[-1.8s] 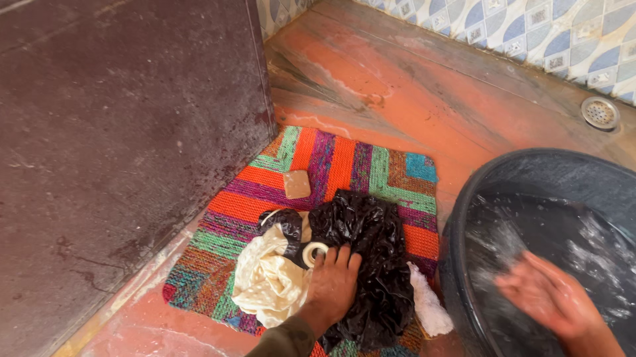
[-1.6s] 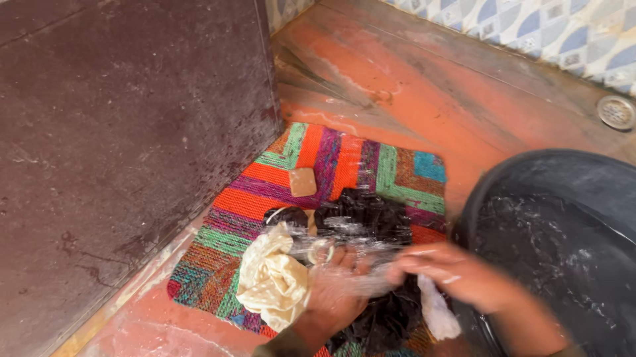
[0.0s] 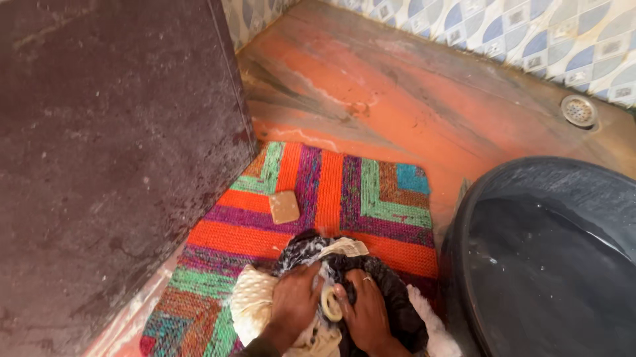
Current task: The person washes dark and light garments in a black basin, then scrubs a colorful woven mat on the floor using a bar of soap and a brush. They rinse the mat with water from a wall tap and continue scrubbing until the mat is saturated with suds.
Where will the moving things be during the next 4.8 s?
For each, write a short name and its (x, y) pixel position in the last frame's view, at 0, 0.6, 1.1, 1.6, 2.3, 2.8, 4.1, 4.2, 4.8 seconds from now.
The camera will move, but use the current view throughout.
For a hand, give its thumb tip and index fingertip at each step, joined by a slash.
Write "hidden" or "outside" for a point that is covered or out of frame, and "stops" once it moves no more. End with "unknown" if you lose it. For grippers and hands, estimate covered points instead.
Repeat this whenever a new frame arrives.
dark brown and cream cloth with eyelet rings: (328, 297) (331, 293) (614, 230) (618, 292) (618, 292) (613, 287) (614, 290) (614, 290) (610, 247)
black plastic basin: (549, 263) (549, 263) (549, 263) (549, 263) (633, 297) (618, 291) stops
left hand: (327, 273)/(322, 258) (344, 315)/(305, 245) outside/(580, 145) outside outside (543, 336)/(523, 323) outside outside/(573, 332) (498, 271)/(531, 248)
right hand: (336, 280)/(347, 274) (357, 280)/(371, 262) outside outside outside (568, 333)/(576, 287) outside outside (567, 297)/(578, 250)

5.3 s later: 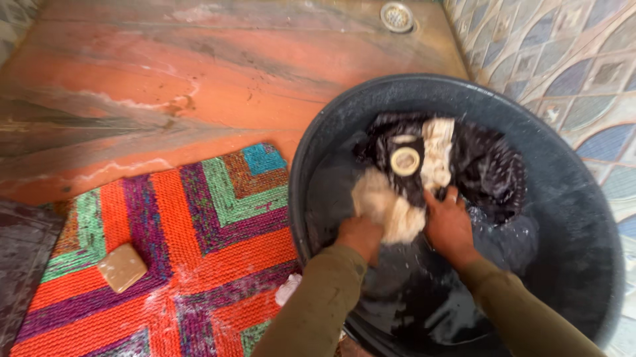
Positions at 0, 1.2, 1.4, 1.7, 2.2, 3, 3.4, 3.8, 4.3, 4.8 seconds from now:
dark brown and cream cloth with eyelet rings: (432, 177) (415, 210) (413, 188) (425, 157) (421, 201) (403, 230) (400, 208) (412, 183) (424, 221) (461, 274)
left hand: (370, 261)/(373, 238) (392, 287)/(400, 222) (386, 258)/(393, 224) (393, 200)/(396, 194) (398, 275)/(400, 265) (382, 258)/(377, 206) (378, 264)/(382, 206) (365, 201)/(387, 171) (397, 241)/(392, 239) (413, 275)/(430, 247)
right hand: (431, 216)/(424, 190) (417, 260)/(426, 212) (420, 238)/(433, 204) (439, 199)/(458, 204) (450, 283)/(448, 269) (437, 224)/(441, 187) (405, 223)/(406, 179) (418, 182)/(422, 156) (444, 232)/(448, 213) (517, 190)/(498, 160)

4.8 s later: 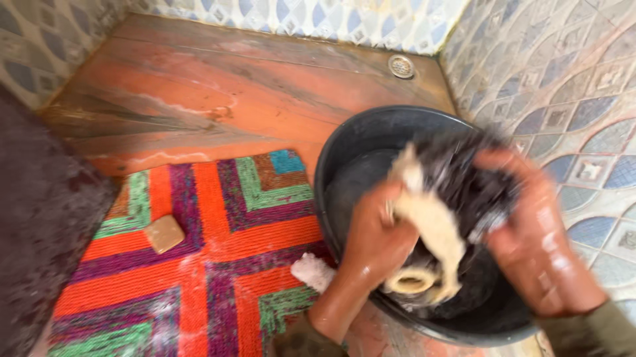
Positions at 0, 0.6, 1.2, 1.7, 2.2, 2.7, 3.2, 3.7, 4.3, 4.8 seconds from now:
dark brown and cream cloth with eyelet rings: (447, 208) (260, 248) (269, 240) (246, 236) (227, 237) (198, 240) (212, 237) (228, 239) (220, 235) (237, 246)
black plastic basin: (432, 223) (432, 223) (451, 218) (416, 171) (392, 163) (285, 173) (290, 159) (415, 156) (435, 193) (426, 201)
left hand: (416, 220)/(428, 198) (259, 259)/(257, 243) (276, 239)/(274, 236) (263, 257)/(257, 213) (263, 253)/(253, 235) (258, 248)/(241, 230) (254, 256)/(244, 237) (261, 264)/(245, 241) (242, 244)/(231, 234) (264, 220)/(245, 196)
right hand: (482, 157)/(472, 141) (385, 201)/(391, 185) (491, 222)/(502, 215) (490, 139)/(493, 125) (454, 139)/(458, 119) (326, 227)/(338, 186) (354, 227)/(370, 200) (508, 199)/(514, 191) (529, 270)/(538, 266) (295, 280)/(313, 192)

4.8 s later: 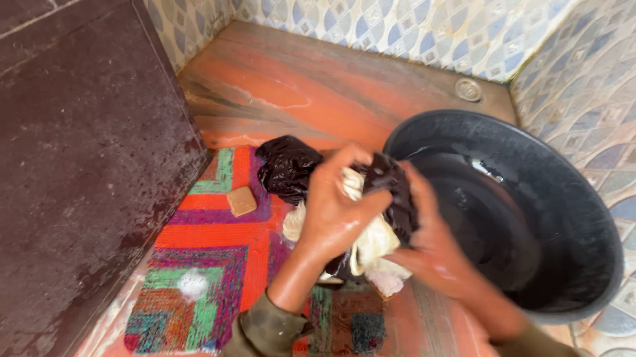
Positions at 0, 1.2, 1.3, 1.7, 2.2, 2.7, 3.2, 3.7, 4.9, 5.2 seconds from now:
dark brown and cream cloth with eyelet rings: (343, 208) (316, 239) (331, 241) (311, 243) (313, 240) (318, 236) (327, 258) (324, 241) (573, 157) (473, 213)
left hand: (377, 188)/(365, 165) (350, 238)/(342, 225) (359, 222)/(341, 208) (335, 263)/(324, 269) (340, 189)/(320, 181) (334, 239)/(322, 229) (341, 232)/(326, 215) (330, 264)/(321, 236) (543, 202)/(505, 144) (467, 259)/(450, 228)
right hand: (382, 250)/(409, 178) (369, 263)/(380, 224) (359, 243)/(367, 194) (341, 296)/(342, 273) (344, 190)/(348, 191) (344, 237)/(351, 241) (353, 221)/(352, 219) (342, 258)/(348, 261) outside (513, 218)/(522, 201)

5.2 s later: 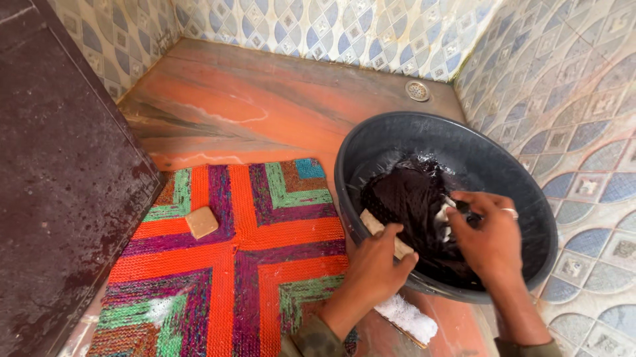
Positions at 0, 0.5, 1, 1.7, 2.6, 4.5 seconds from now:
left hand: (413, 256)/(398, 228) (434, 252)/(426, 221) (522, 186)/(516, 151) outside unknown
right hand: (450, 213)/(457, 196) (452, 218)/(455, 205) (599, 150)/(610, 123) unknown

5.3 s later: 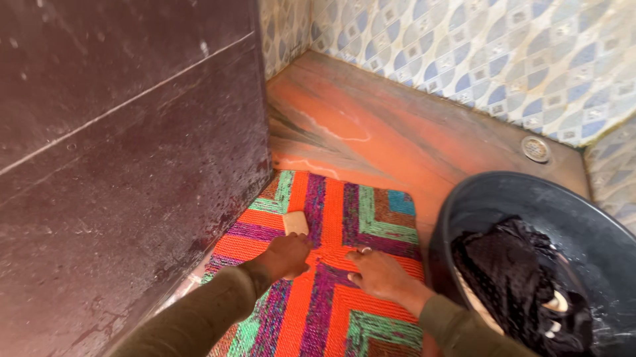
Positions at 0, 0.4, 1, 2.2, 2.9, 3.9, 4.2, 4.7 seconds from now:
brown soap bar: (295, 223) hidden hidden hidden (300, 247) hidden hidden hidden
colorful woven mat: (318, 263) (318, 263) (318, 263) (318, 263) (321, 259) (319, 246) stops
left hand: (307, 269)/(308, 245) (319, 227)/(313, 203) (315, 323)/(330, 309) (340, 302)/(340, 297) (304, 265)/(312, 251) (274, 229)/(273, 212) (315, 284)/(322, 264) (287, 315)/(285, 314)
right hand: (349, 275)/(349, 252) (356, 281)/(360, 262) (375, 295)/(381, 275) (382, 284)/(389, 268) (382, 287)/(389, 271) (270, 283)/(271, 274) (348, 256)/(356, 246) (344, 260)/(353, 246)

